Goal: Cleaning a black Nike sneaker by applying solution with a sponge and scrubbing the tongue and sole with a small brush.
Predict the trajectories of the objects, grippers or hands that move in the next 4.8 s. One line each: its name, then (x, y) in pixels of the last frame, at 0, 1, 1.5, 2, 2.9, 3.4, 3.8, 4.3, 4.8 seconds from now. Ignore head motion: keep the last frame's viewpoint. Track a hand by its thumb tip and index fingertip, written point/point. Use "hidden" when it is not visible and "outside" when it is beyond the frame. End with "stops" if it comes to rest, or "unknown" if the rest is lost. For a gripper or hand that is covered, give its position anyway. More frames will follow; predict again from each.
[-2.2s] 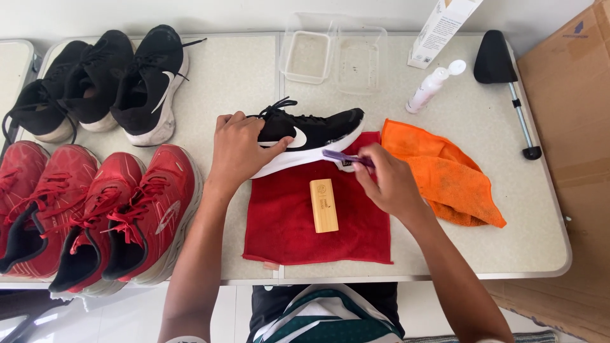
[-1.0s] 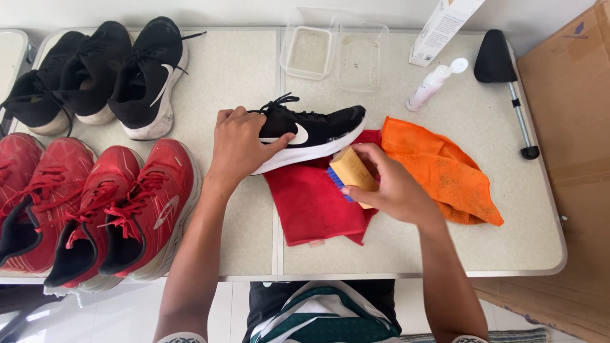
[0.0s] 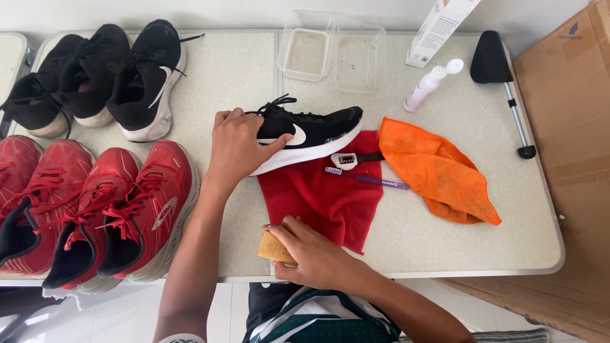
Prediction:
wooden brush with blue bristles: (275, 248) (357, 130) (343, 150) (328, 159) (345, 146) (373, 128) (371, 127) (380, 115) (372, 124)
left hand: (289, 134)/(255, 140) (290, 140)/(264, 125) (292, 142)/(265, 127) (292, 143)/(268, 133) stops
right hand: (275, 266)/(266, 230) (359, 144)/(359, 110) (319, 167)/(333, 135) (310, 173)/(315, 146) (329, 158)/(336, 137) (363, 134)/(373, 118) (366, 131)/(372, 118) (373, 118)/(384, 103) (363, 128)/(373, 113)

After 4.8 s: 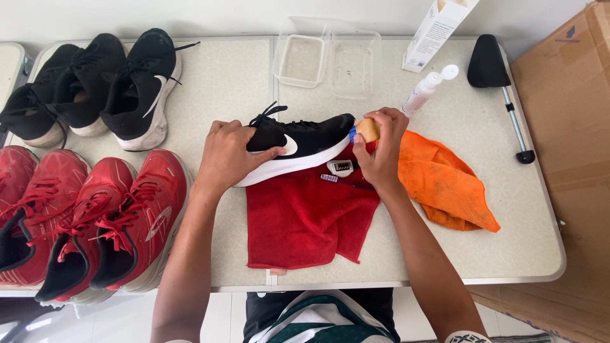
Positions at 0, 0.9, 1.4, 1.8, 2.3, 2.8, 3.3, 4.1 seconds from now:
black Nike sneaker with white sole: (288, 143) (288, 144) (289, 144) (288, 143) (285, 142) (271, 128) (289, 134) (306, 135)
wooden brush with blue bristles: (365, 131) (339, 145) (344, 149) (372, 121) (387, 118) (370, 114) (373, 119) (363, 117)
left hand: (279, 151)/(257, 143) (280, 154)/(258, 144) (281, 153)/(259, 143) (279, 151)/(258, 141) (274, 149)/(251, 139) (261, 136)/(238, 130) (283, 150)/(254, 151) (302, 153)/(286, 156)
right hand: (355, 135)/(366, 119) (323, 157)/(330, 132) (327, 160)/(335, 140) (365, 124)/(374, 106) (388, 115)/(398, 99) (366, 127)/(388, 108) (371, 136)/(385, 116) (321, 157)/(320, 142)

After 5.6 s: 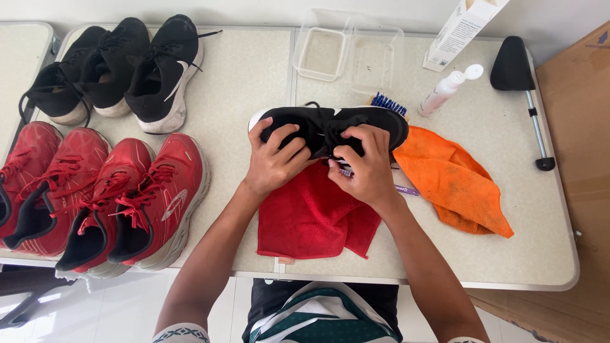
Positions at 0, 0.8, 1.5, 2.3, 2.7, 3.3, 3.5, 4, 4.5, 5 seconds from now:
black Nike sneaker with white sole: (329, 130) (282, 86) (284, 91) (292, 101) (306, 114) (282, 96) (269, 86) (266, 88) stops
purple toothbrush: (400, 189) (400, 189) (400, 189) (400, 189) (400, 189) (350, 177) (346, 178) (345, 178) (354, 178) (332, 125)
small brush with white head and black handle: (362, 162) (362, 162) (362, 162) (362, 162) (362, 162) (357, 167) (355, 167) (352, 164) (349, 167) (335, 115)
red cloth: (317, 207) (317, 207) (321, 193) (311, 198) (325, 211) stops
left hand: (319, 147)/(304, 152) (265, 104)/(242, 118) (264, 106)/(241, 121) (278, 120)/(253, 122) (295, 129)/(268, 132) (264, 114)/(241, 126) (251, 109)/(230, 123) (249, 106)/(228, 122) (245, 106)/(225, 120) (250, 110)/(223, 125)
right hand: (330, 156)/(338, 155) (403, 126)/(402, 129) (278, 242)/(277, 227) (340, 270)/(337, 249) (380, 210)/(384, 196) (366, 184)/(372, 176) (363, 182)/(370, 175) (362, 180)/(365, 170) (358, 182)/(362, 174) (341, 131)/(346, 121)

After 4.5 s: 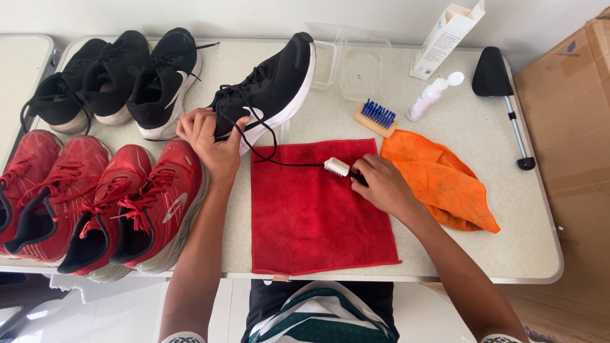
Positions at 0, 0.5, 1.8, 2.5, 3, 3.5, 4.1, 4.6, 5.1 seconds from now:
black Nike sneaker with white sole: (263, 94) (263, 95) (319, 178) (320, 177) (319, 178) (319, 178) (315, 179) (322, 177) (324, 177)
purple toothbrush: (350, 174) (328, 127) (323, 106) stops
small brush with white head and black handle: (344, 170) (329, 121) (334, 117) stops
left hand: (246, 112)/(226, 126) (251, 115)/(225, 130) (307, 160)/(302, 161) (309, 161)/(294, 161) (299, 162)/(302, 156) (304, 162)/(305, 153) (293, 151)/(308, 128) (307, 167)/(304, 153) (312, 164)/(305, 157)
right hand: (353, 183)/(357, 175) (336, 136)/(340, 126) (336, 170)/(329, 144) (330, 162)/(330, 151) (314, 160)/(318, 158) (324, 145)/(331, 142) (309, 154)/(314, 149) (345, 129)/(356, 131) (314, 155)/(315, 154)

